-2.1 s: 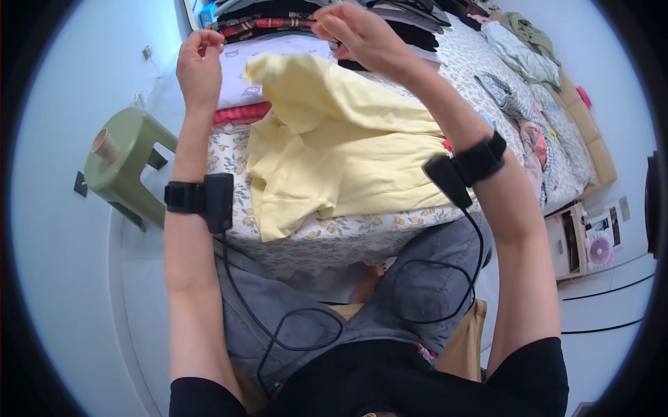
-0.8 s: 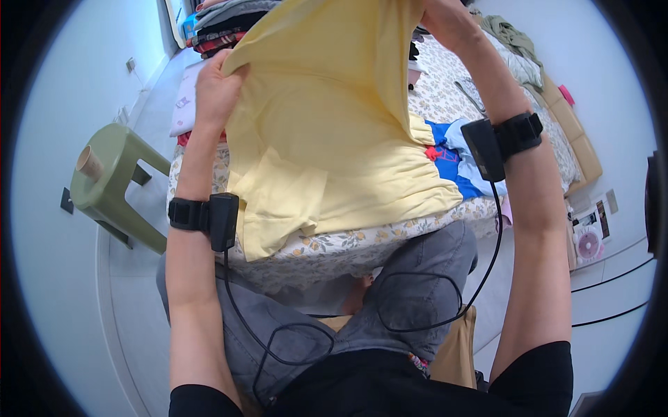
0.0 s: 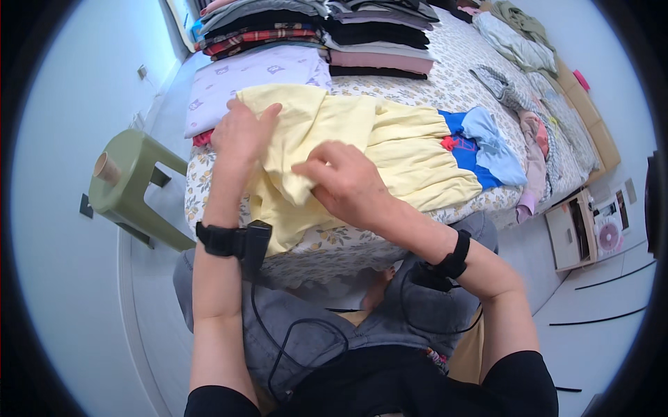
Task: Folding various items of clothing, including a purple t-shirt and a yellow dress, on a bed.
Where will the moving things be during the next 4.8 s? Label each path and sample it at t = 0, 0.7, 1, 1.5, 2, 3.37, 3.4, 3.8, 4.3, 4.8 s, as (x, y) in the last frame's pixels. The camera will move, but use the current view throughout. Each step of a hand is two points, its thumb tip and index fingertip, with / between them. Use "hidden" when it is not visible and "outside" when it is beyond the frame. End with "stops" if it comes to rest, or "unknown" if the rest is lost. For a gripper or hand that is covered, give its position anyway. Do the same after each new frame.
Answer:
yellow dress with blue bodice: (381, 156) (368, 140) (363, 160) (372, 140) (385, 153) (372, 164) (374, 164) (395, 167) (385, 147) (368, 148)
left hand: (271, 109)/(236, 113) (198, 92)/(197, 106) (244, 119)/(225, 122) (214, 69)/(219, 58) (216, 110)/(204, 141) (270, 175)/(262, 166) (270, 175)/(264, 165) (196, 204)/(189, 189) (205, 110)/(195, 109) (240, 164)/(228, 173)
right hand: (320, 186)/(297, 172) (328, 154)/(316, 145) (376, 137)/(375, 132) (402, 79)/(398, 83) (395, 144)/(397, 151) (385, 176)/(382, 169) (385, 176)/(382, 169) (396, 193)/(392, 186) (402, 122)/(403, 123) (391, 129)/(401, 132)

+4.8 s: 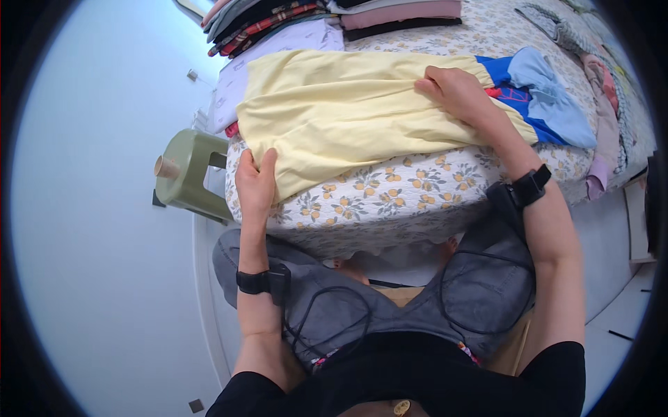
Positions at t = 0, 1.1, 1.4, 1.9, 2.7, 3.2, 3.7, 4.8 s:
yellow dress with blue bodice: (376, 113) (413, 108) (407, 110) (368, 115) (378, 109) (437, 118) (433, 122) (443, 122)
left hand: (263, 148)/(260, 156) (359, 128)/(349, 96) (359, 124)/(347, 94) (330, 107)/(324, 91) (322, 107)/(323, 87) (361, 144)/(356, 114) (342, 85)/(336, 97) (390, 131)/(354, 91)
right hand: (418, 86)/(435, 88) (523, 50)/(540, 44) (556, 86)/(568, 100) (382, 24)/(415, 41) (476, 81)/(475, 64) (489, 57)/(498, 32) unknown

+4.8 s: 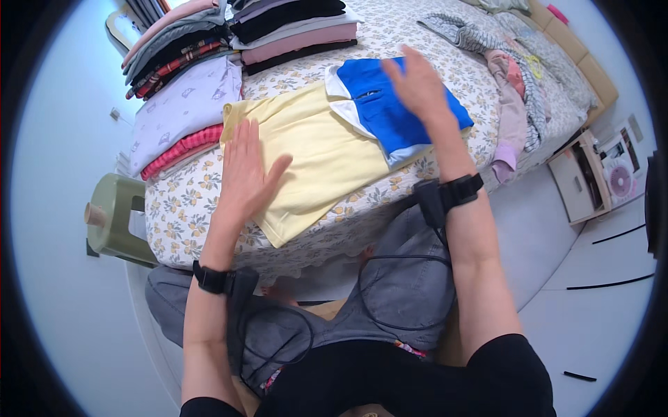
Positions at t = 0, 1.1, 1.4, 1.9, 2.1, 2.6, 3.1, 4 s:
yellow dress with blue bodice: (336, 141) (292, 152) (287, 155) (291, 157) (299, 114) (278, 148) (272, 153) (270, 151)
left hand: (284, 157)/(250, 123) (203, 150)/(223, 140) (236, 163)/(225, 158) (277, 93)/(266, 126) (225, 61)/(268, 78) (162, 199)/(214, 188) (259, 205)/(243, 201) (185, 205)/(200, 201)
right hand: (383, 65)/(405, 52) (331, 80)/(360, 73) (332, 143)/(353, 130) (318, 136)/(321, 137) (281, 82)/(270, 69) (393, 181)/(368, 171) (336, 113)/(351, 122) (344, 105)/(346, 103)

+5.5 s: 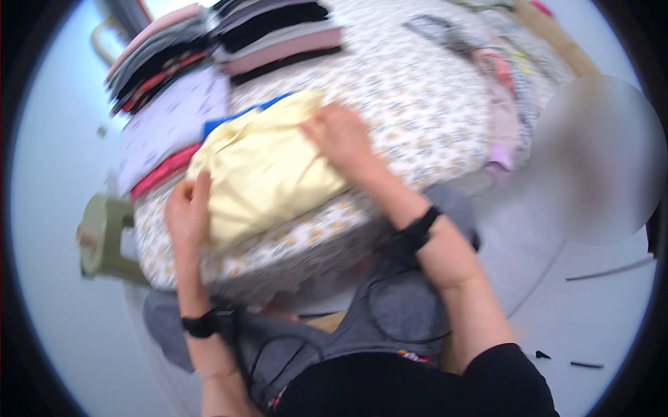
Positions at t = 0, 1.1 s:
left hand: (204, 175)/(200, 190) (190, 150)/(205, 143)
right hand: (307, 126)/(318, 124) (318, 80)/(319, 90)

